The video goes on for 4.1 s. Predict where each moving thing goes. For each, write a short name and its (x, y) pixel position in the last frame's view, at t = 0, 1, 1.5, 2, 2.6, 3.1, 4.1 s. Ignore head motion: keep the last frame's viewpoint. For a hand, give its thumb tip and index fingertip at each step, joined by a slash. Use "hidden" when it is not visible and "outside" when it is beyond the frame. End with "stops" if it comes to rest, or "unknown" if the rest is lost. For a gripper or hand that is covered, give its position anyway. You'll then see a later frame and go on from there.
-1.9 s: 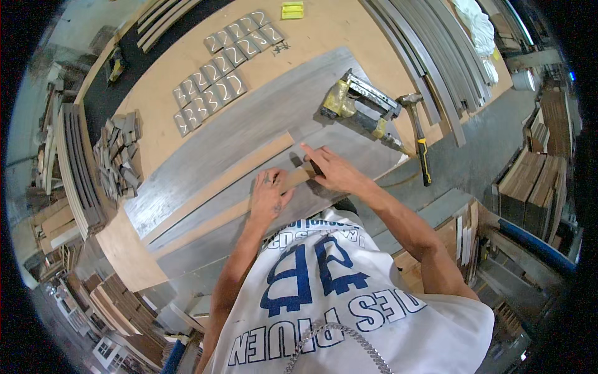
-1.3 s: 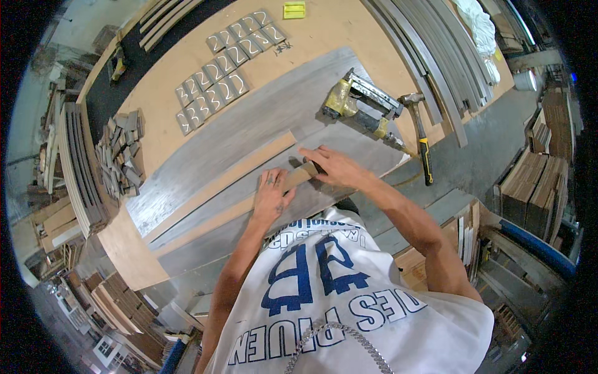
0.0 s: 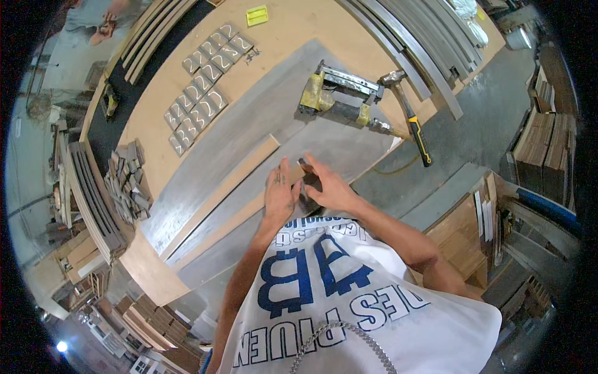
yellow and gray nail gun: (338, 96) (338, 96) (338, 96) (338, 96) (329, 167) (328, 168) (331, 176)
right hand: (308, 189)/(309, 153) (303, 189)/(310, 154) (301, 185)/(311, 152) (326, 133)/(330, 100) (326, 172)/(332, 163) (323, 175)/(336, 167) (329, 185)/(344, 175)

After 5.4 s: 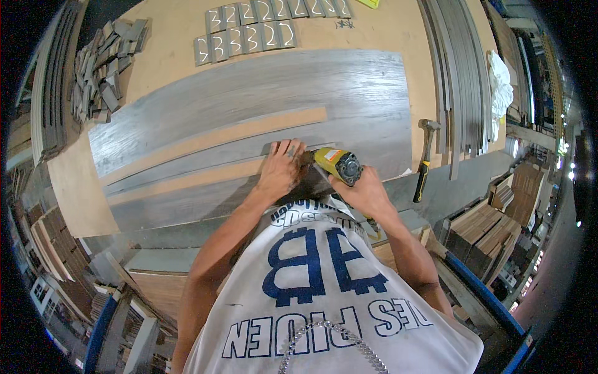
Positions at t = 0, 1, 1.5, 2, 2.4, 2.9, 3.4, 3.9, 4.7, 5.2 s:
yellow and gray nail gun: (338, 168) (336, 178) (372, 126) (374, 138) stops
long gray and tan wooden strip: (213, 138) (213, 138) (213, 138) (205, 142) (185, 162) (171, 167) (123, 198) (110, 236) (49, 216) (28, 200)
long gray and tan wooden strip: (221, 174) (223, 173) (220, 170) (208, 169) (192, 173) (168, 182) (120, 206) (105, 247) (49, 220) (34, 200)
left hand: (302, 170)/(301, 146) (300, 169)/(304, 145) (248, 192)/(249, 185) (230, 164)/(238, 164) (230, 164)/(238, 162) (186, 169)/(199, 159) (119, 198)/(133, 198) (121, 258)/(124, 253) (56, 250)/(62, 238) (39, 225)/(45, 208)
right hand: (335, 181)/(343, 175) (334, 188)/(343, 179) (342, 135)/(346, 112) (286, 127)/(278, 112) (288, 149)/(273, 136) (292, 188)/(264, 170) (222, 269)/(226, 237) (172, 294)/(178, 279) (94, 277)/(99, 267) (69, 256)/(77, 251)

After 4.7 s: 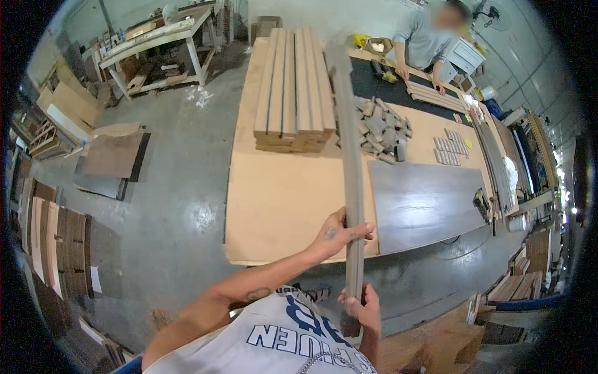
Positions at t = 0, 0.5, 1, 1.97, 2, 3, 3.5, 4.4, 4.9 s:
long gray and tan wooden strip: (357, 187) (330, 139) (310, 99) (279, 76) (282, 75) (290, 68) (294, 71) (284, 103) (313, 76)
long gray and tan wooden strip: (350, 192) (325, 154) (305, 130) (200, 145) (202, 144) (209, 147) (206, 150) (225, 150) (222, 151)
left hand: (371, 225)/(364, 222) (340, 182)/(333, 177) (320, 174)/(319, 167) (223, 157)/(225, 160) (223, 156)/(225, 160) (228, 161)/(229, 162) (223, 160)/(227, 165) (229, 150)/(238, 155) (228, 158)/(234, 160)
right hand: (347, 300)/(350, 289) (335, 259)/(334, 260) (326, 199)/(339, 188) (289, 107)/(300, 95) (291, 107)/(302, 96) (291, 94)/(311, 87) (310, 107)/(323, 96) (294, 207)/(315, 178) (305, 141)/(319, 125)

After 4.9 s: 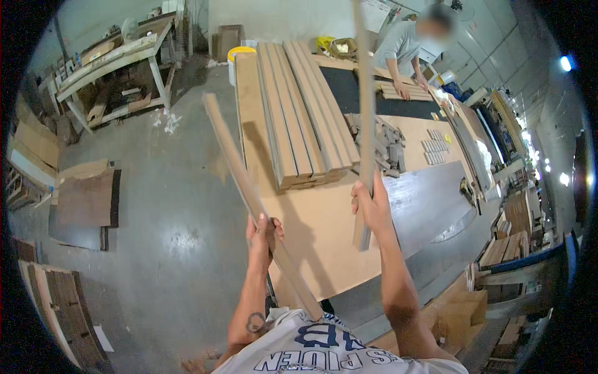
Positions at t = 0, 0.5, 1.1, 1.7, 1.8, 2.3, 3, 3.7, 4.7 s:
long gray and tan wooden strip: (367, 122) (300, 103) (278, 99) (275, 105) (274, 105) (272, 108) (274, 98) stops
long gray and tan wooden strip: (255, 206) (246, 201) (237, 207) (242, 202) (243, 202) (247, 201) (299, 113) (286, 107) (285, 102)
left hand: (263, 212)/(266, 211) (258, 213)/(261, 212) (249, 217)/(252, 217) (254, 212)/(257, 212) (255, 212)/(259, 211) (258, 211)/(261, 211) (293, 124)/(296, 128) (280, 138)/(272, 131) (259, 139)/(248, 136)
right hand: (356, 186)/(361, 166) (304, 141)/(314, 120) (279, 135)/(290, 116) (282, 137)/(290, 125) (282, 134)/(290, 124) (280, 135)/(287, 125) (312, 183)/(311, 173) (293, 135)/(301, 120) (330, 223)/(336, 200)

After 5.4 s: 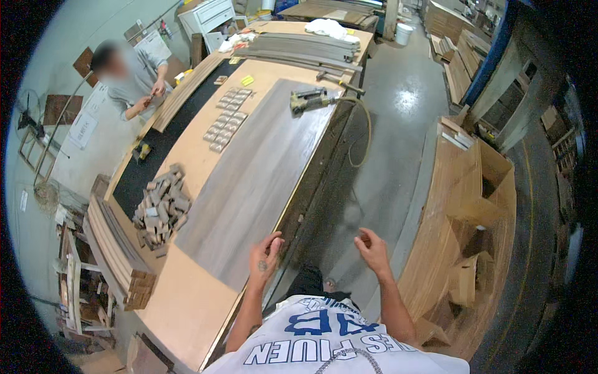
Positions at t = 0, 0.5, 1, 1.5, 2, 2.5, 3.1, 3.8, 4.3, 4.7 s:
yellow and gray nail gun: (309, 100) (309, 100) (309, 100) (309, 100) (309, 100) (309, 100) (309, 100) (314, 99) (323, 92) (323, 92)
long gray and tan wooden strip: hidden hidden (303, 66) (290, 71) (303, 58) (295, 105) (249, 175) (245, 161) stops
long gray and tan wooden strip: hidden hidden (298, 82) (286, 87) (303, 81) (299, 129) (254, 184) (268, 172) (265, 178) (258, 173)
left hand: (279, 240)/(279, 233) (280, 161)/(281, 164) (279, 152)/(279, 157) (303, 120)/(299, 124) (317, 76)/(322, 81) (288, 89)/(289, 93) (233, 188)/(234, 194) (233, 193)/(247, 196) (212, 233)/(204, 249) (208, 237)/(201, 250)
right hand: (355, 241)/(362, 230) (346, 151)/(348, 147) (349, 78)/(350, 70) (331, 83)/(332, 76) (346, 63)/(344, 71) (389, 122)/(386, 129) (289, 119)/(279, 114) (319, 113)/(316, 101) (300, 119)/(290, 113) (274, 111)/(270, 98)

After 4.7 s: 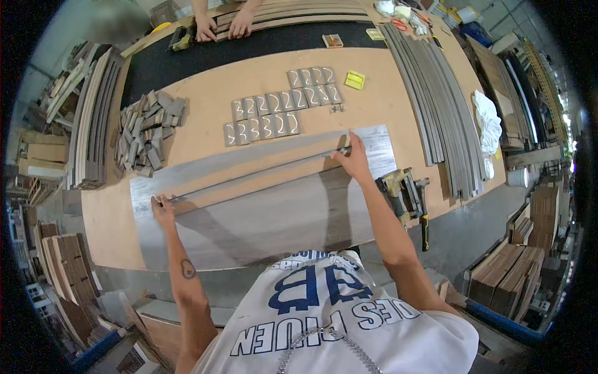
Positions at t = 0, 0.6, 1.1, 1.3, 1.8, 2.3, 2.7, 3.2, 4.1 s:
long gray and tan wooden strip: (254, 166) (246, 203) (246, 203) (246, 203) (246, 203) (257, 203) (255, 204) (257, 198) (259, 200)
long gray and tan wooden strip: (257, 183) (258, 219) (252, 220) stops
small gray block with glue squiggle: (292, 123) (292, 123) (294, 122) (292, 121) (297, 122) (349, 164) (337, 167) (344, 161) (341, 185)
left hand: (163, 196)/(152, 196) (162, 217)/(155, 214) (161, 233)/(152, 235) (159, 232)/(152, 233) (168, 224)/(161, 222) (277, 208)/(273, 193) (288, 205)/(286, 189) (300, 200)/(298, 182) (313, 202)/(311, 181)
right hand: (336, 155)/(352, 133) (311, 150)/(323, 130) (295, 137)/(307, 113) (293, 135)/(306, 110) (301, 133)/(314, 107) (345, 174)/(365, 158) (354, 168)/(349, 146) (352, 174)/(358, 161) (342, 190)/(337, 174)

